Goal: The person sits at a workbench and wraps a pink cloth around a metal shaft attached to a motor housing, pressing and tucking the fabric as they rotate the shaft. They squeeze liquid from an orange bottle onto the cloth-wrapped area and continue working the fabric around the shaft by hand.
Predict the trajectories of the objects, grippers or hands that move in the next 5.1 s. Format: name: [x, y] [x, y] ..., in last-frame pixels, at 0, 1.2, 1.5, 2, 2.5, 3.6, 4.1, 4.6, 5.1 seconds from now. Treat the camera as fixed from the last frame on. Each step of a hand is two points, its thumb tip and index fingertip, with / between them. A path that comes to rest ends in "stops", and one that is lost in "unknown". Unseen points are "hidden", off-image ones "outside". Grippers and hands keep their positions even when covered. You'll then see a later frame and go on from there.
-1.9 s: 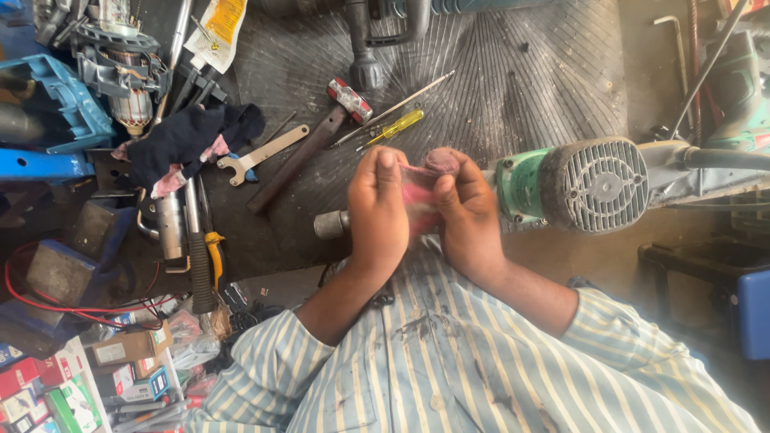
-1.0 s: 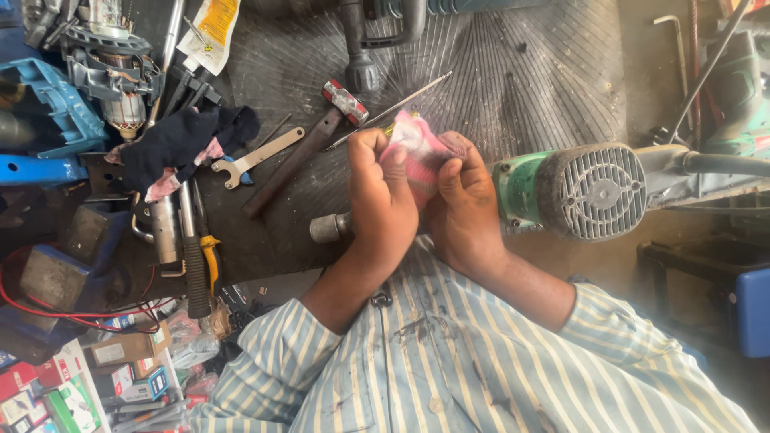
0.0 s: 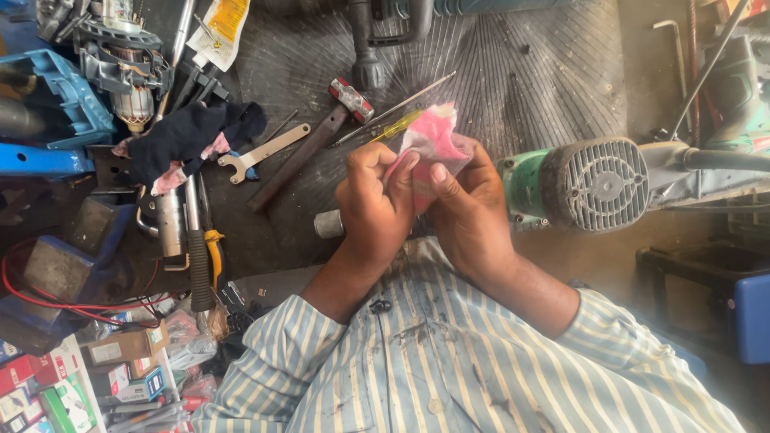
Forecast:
pink and white cloth wrapped on a cylindrical part: [432, 149] [357, 207] [334, 245] [349, 244] [377, 208] [411, 184] [426, 181] [424, 226] [430, 223]
left hand: [413, 158]/[387, 155] [316, 219]/[319, 205] [321, 245]/[295, 260] [311, 268]/[308, 257] [358, 211]/[350, 212] [389, 185]/[387, 187] [415, 195]/[395, 163] [416, 238]/[419, 198] [385, 189]/[391, 169]
right hand: [439, 168]/[438, 138] [373, 221]/[357, 205] [358, 247]/[334, 241] [354, 262]/[357, 233] [378, 230]/[399, 193] [420, 208]/[428, 155] [423, 210]/[418, 184] [440, 245]/[410, 224] [423, 246]/[417, 228]

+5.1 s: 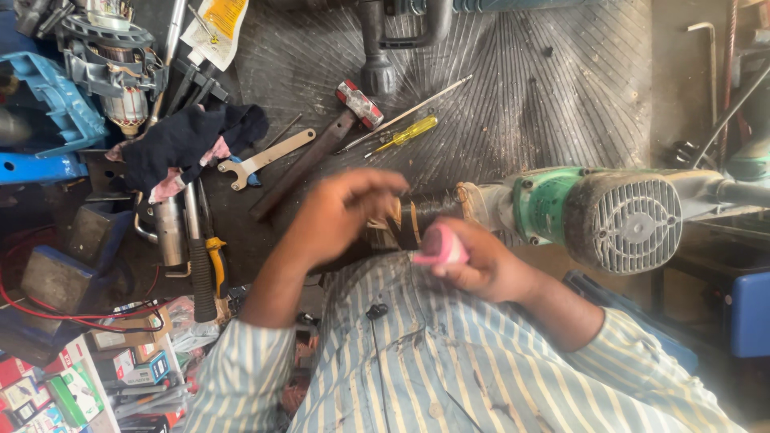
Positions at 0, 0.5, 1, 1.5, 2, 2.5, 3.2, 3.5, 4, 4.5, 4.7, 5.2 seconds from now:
pink and white cloth wrapped on a cylindrical part: [442, 245] [448, 213] [452, 207] [451, 210] [447, 221] [437, 210] [436, 205] [442, 197] stops
left hand: [397, 213]/[403, 190] [387, 182]/[375, 177] [395, 192]/[398, 191] [429, 212]/[423, 200] [426, 211]/[402, 200] [395, 220]/[410, 211] [399, 215]/[421, 195] [415, 216]/[419, 197] [436, 231]/[426, 213] [436, 233]/[417, 221] [431, 230]/[430, 220] [428, 225]/[435, 215]
right hand: [435, 270]/[428, 249] [429, 230]/[437, 222] [435, 226]/[428, 205] [433, 234]/[426, 200] [439, 244]/[424, 214] [433, 227]/[430, 203] [443, 218]/[429, 211] [447, 206]/[436, 204] [440, 207]/[432, 207] [437, 213]/[429, 207] [438, 209]/[431, 206] [441, 206]/[432, 208]

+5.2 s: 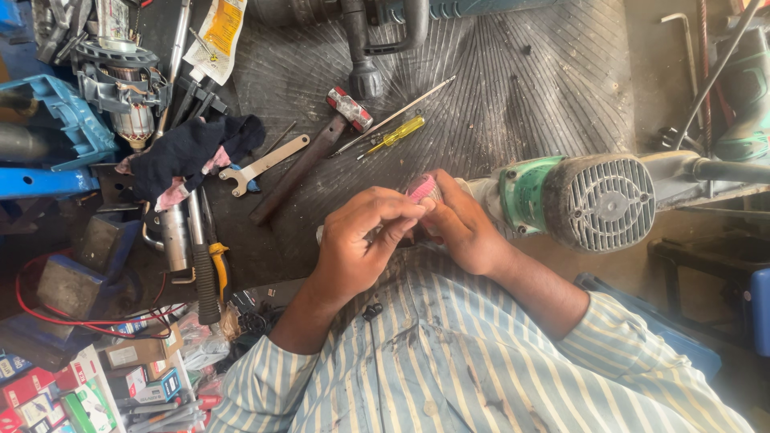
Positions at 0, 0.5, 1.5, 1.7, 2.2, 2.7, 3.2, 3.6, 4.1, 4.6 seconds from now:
pink and white cloth wrapped on a cylindrical part: [422, 190] [427, 193] [437, 256] [403, 283] [439, 228] [389, 233] [338, 310] [355, 302] [422, 218] [421, 213]
thin rubber band: hidden hidden [396, 231] [407, 246] [393, 261] [378, 275] hidden hidden hidden [408, 249]
left hand: [412, 216]/[417, 205] [416, 206]/[415, 191] [362, 194]/[355, 218] [401, 186]/[392, 215] [363, 214]/[374, 226] [364, 310]/[368, 302] [328, 276]/[339, 279] [343, 259]/[343, 261] [390, 261]/[385, 258] [401, 296]/[407, 282]
right hand: [428, 200]/[421, 203] [432, 205]/[418, 198] [436, 277]/[424, 266] [410, 309]/[417, 279] [451, 237]/[430, 213] [396, 245]/[389, 226] [338, 331]/[339, 294] [365, 307]/[362, 291] [435, 209]/[414, 199] [435, 202]/[418, 198]

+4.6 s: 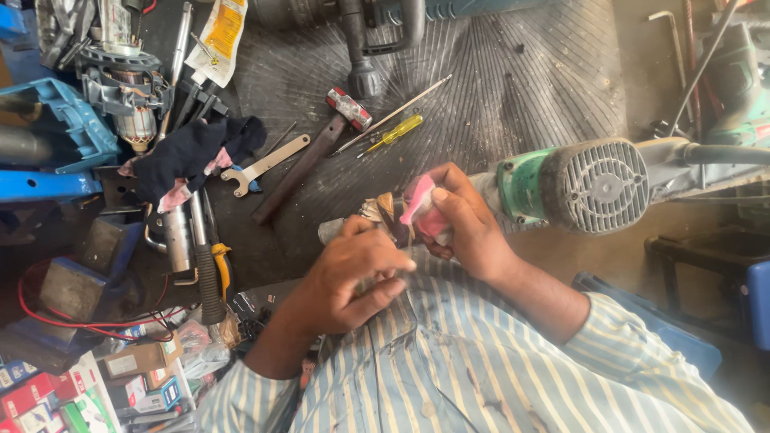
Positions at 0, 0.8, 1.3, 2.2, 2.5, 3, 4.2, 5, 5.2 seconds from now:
pink and white cloth wrapped on a cylindrical part: [422, 206] [418, 229] [421, 210] [435, 203] [431, 211] [422, 194] [426, 198] [417, 219] [424, 227]
thin rubber band: [410, 239] [416, 242] [420, 243] [401, 211] [413, 231] hidden hidden hidden hidden
left hand: [405, 284]/[411, 270] [396, 227]/[398, 248] [404, 239]/[413, 254] [356, 215]/[362, 233] [376, 201]/[382, 217] [414, 246]/[414, 236] [405, 221]/[397, 219] [407, 233]/[404, 212] [408, 230]/[405, 203]
right hand: [436, 194]/[419, 191] [437, 225]/[425, 214] [434, 211]/[435, 182] [458, 170]/[418, 191] [455, 187]/[414, 193] [433, 176]/[422, 190] [435, 204]/[426, 188] [421, 236]/[410, 197] [408, 249]/[407, 201]

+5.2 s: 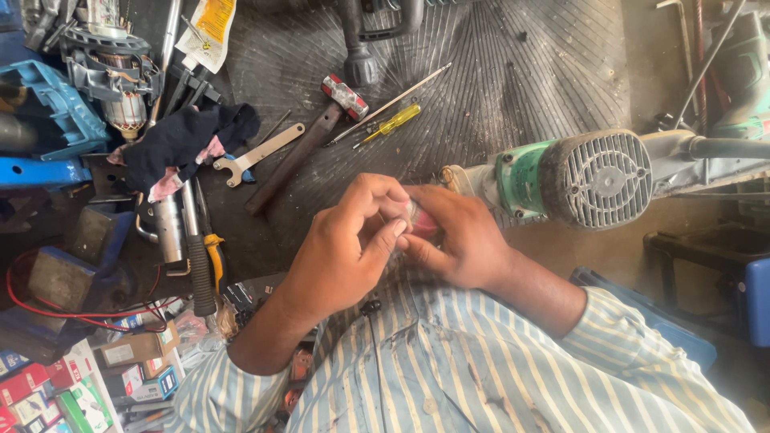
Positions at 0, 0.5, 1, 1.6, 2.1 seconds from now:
pink and white cloth wrapped on a cylindrical part: [417, 219] [420, 214] [406, 255] [432, 234] [393, 229]
left hand: [401, 222]/[399, 195] [399, 242]/[399, 207] [397, 229]/[388, 193] [386, 245]/[391, 232] [359, 251]/[369, 240]
right hand: [401, 242]/[401, 193] [412, 238]/[406, 199] [405, 278]/[401, 244] [439, 255]/[426, 251] [406, 238]/[400, 250]

